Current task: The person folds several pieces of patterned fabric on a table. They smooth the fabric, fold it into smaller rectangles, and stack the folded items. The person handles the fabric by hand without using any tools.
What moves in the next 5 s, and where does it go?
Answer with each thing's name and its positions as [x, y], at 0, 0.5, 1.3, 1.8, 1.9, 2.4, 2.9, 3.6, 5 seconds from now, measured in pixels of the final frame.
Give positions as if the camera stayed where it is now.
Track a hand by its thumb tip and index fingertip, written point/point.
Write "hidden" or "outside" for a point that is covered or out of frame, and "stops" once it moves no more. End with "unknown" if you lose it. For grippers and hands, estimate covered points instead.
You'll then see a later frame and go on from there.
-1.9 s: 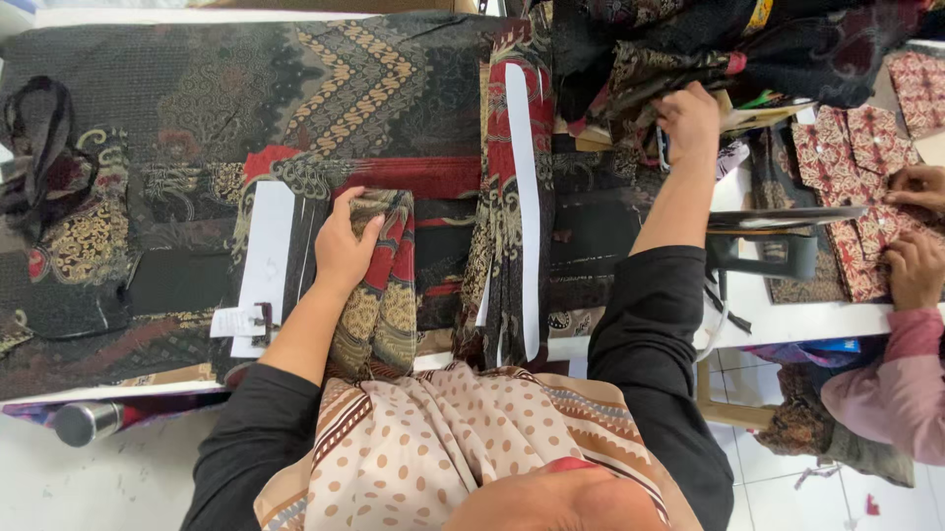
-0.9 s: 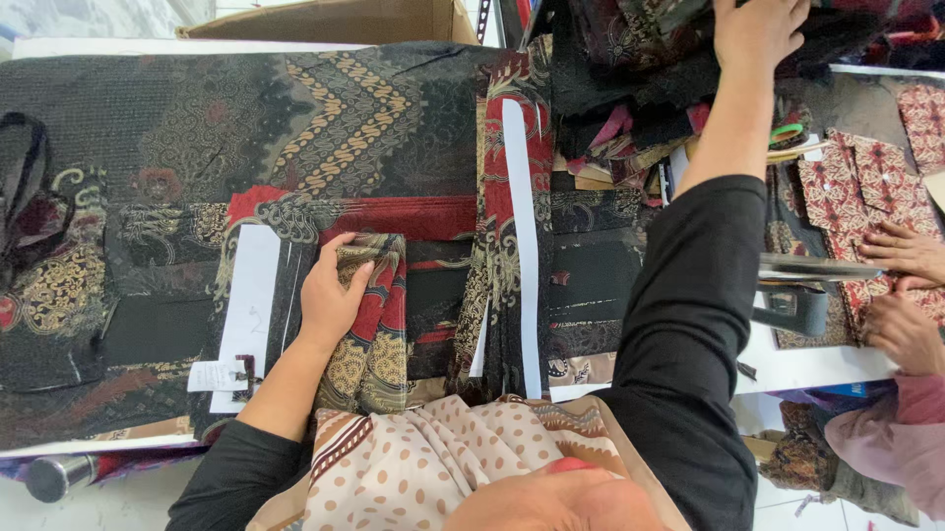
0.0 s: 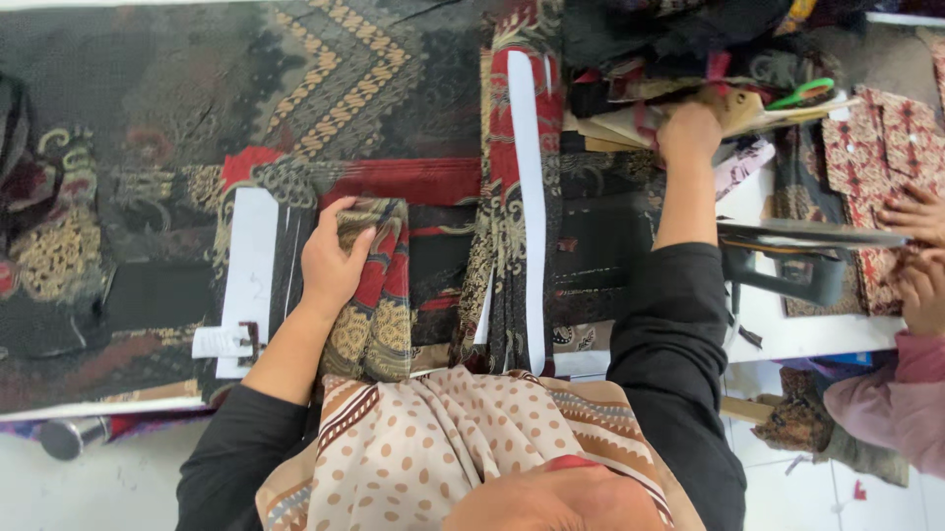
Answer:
stack of red, gold and black batik fabric pieces: [371, 286] [381, 295] [379, 309] [374, 301] [376, 295] [374, 295] [379, 288] [373, 268] [363, 265]
white round tailor's chalk: hidden hidden hidden [402, 283] [354, 337] [554, 153] [579, 180] stops
bunch of tan cardboard pattern pieces: [741, 114] [677, 134] hidden hidden hidden hidden hidden [673, 116] [673, 116]
left hand: [369, 234]/[350, 203] [375, 232]/[361, 203] [364, 310]/[346, 275] [351, 356]/[341, 331] [354, 356]/[340, 326] [355, 350]/[345, 333] [385, 374]/[385, 319] [358, 319]/[333, 276] [340, 334]/[335, 313]
right hand: [669, 116]/[672, 118] [661, 116]/[671, 118] [656, 102]/[665, 88] [438, 260]/[422, 265] [383, 322]/[365, 325] [557, 154]/[555, 146] [408, 289]/[381, 226] [384, 253]/[370, 218] outside

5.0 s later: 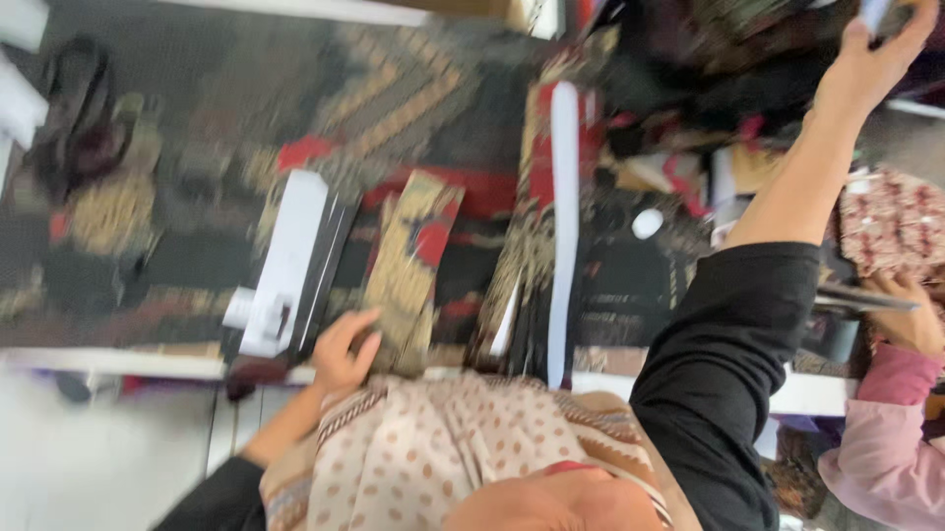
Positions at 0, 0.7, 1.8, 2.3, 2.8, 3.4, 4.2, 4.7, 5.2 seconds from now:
stack of red, gold and black batik fabric pieces: [409, 268] [413, 265] [428, 265] [428, 266] [427, 268] stops
left hand: [376, 336]/[376, 314] [414, 330]/[395, 318] [430, 339]/[408, 323] [430, 339]/[409, 327] [425, 325]/[407, 320] [427, 327]/[409, 320] [426, 341]/[405, 332] stops
right hand: [872, 11]/outside [418, 282]/[407, 278] [428, 285]/[424, 278] [423, 296]/[421, 282] [426, 309]/[419, 286] [430, 304]/[427, 286] [424, 296]/[435, 287] [422, 296]/[421, 285] [428, 301]/[425, 288]

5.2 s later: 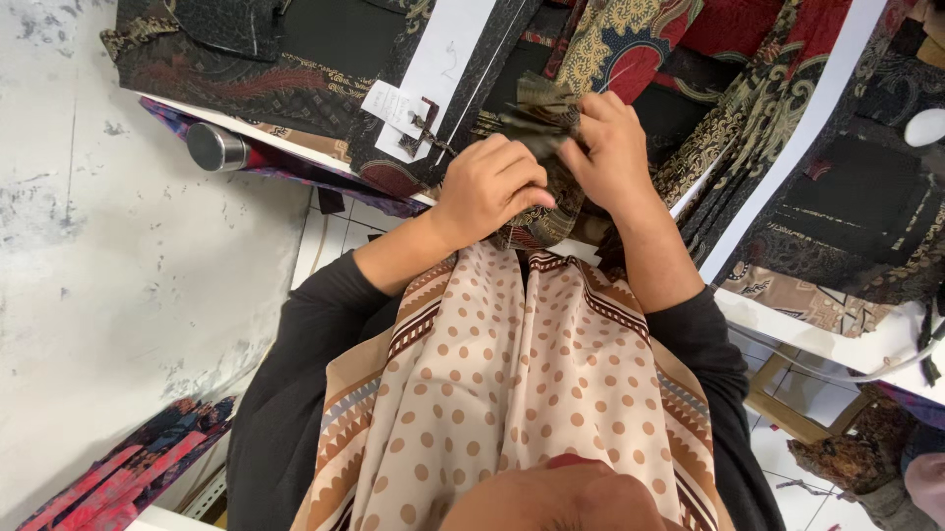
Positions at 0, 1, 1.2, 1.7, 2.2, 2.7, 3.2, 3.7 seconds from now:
left hand: [551, 199]/[530, 175] [553, 167]/[530, 150] [552, 197]/[531, 175] [554, 193]/[531, 176] [558, 189]/[532, 172] [553, 177]/[531, 166] stops
right hand: [557, 145]/[559, 126] [556, 170]/[565, 135] [557, 147]/[569, 133] [556, 153]/[564, 127] [551, 158]/[558, 125] [556, 177]/[560, 130] [561, 175]/[568, 137] [564, 174]/[580, 144]

